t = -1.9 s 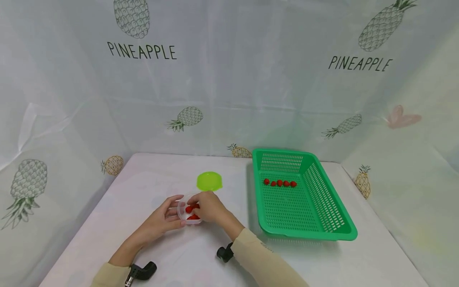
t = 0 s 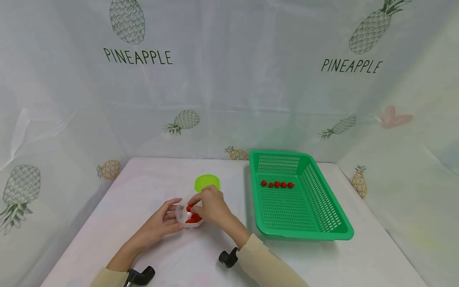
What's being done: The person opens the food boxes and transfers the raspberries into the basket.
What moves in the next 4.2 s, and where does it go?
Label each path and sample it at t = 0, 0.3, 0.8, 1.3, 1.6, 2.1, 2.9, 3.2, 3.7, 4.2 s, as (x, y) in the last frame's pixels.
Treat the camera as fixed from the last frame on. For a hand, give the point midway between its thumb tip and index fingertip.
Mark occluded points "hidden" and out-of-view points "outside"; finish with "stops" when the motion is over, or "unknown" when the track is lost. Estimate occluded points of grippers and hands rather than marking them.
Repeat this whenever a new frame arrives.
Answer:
red raspberry: (189, 209) (193, 204) (234, 181) (262, 180) (265, 182) (268, 186) (266, 192) stops
right hand: (189, 210) (194, 206) (236, 185) (265, 182) (269, 184) (271, 187) (268, 192) (268, 193) (268, 193) (268, 189)

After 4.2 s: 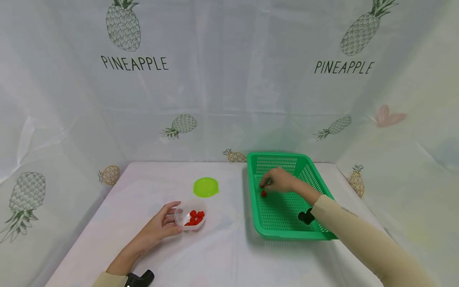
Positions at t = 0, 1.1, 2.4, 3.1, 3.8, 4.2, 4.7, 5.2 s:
red raspberry: (193, 214) (193, 214) (193, 214) (192, 214) (191, 215) (191, 214) (190, 209) (191, 202)
right hand: (265, 190) (228, 213) (191, 216) (192, 215) (191, 216) (190, 215) (188, 212) (190, 205)

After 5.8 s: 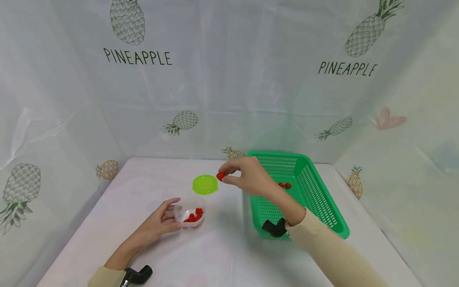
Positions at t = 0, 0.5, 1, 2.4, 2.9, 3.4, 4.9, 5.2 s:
red raspberry: (220, 176) (257, 173) (267, 176) (269, 193) stops
right hand: (221, 180) (259, 175) (271, 179) (274, 193) (266, 181) (239, 182) (190, 212) (190, 214)

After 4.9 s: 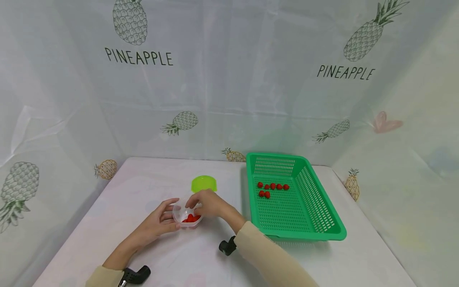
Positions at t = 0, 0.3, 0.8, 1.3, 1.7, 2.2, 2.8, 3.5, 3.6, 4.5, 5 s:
red raspberry: (190, 217) (190, 217) (190, 217) (190, 217) (189, 217) (190, 211) (205, 188) (261, 174) (265, 175) (274, 187) (274, 192)
right hand: (189, 213) (189, 214) (188, 216) (188, 217) (188, 216) (189, 211) (205, 188) (263, 174) (268, 175) (277, 187) (277, 192)

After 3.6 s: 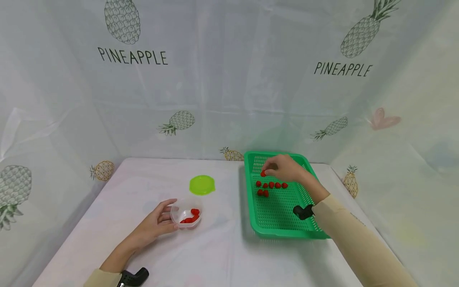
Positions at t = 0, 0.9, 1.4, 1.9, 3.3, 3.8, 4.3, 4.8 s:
red raspberry: (263, 174) (272, 186) (272, 191) stops
right hand: (266, 174) (276, 186) (275, 191) (276, 192) (233, 177) (207, 190) (191, 207) (187, 216)

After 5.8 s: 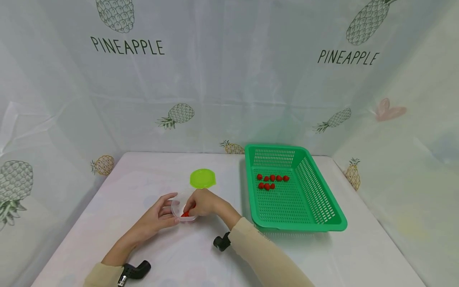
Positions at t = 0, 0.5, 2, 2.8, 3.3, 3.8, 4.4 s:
red raspberry: (186, 214) (188, 206) (271, 169) (279, 179) (278, 185) (279, 186) (286, 190)
right hand: (186, 217) (186, 208) (271, 170) (283, 179) (281, 185) (281, 187) (281, 178)

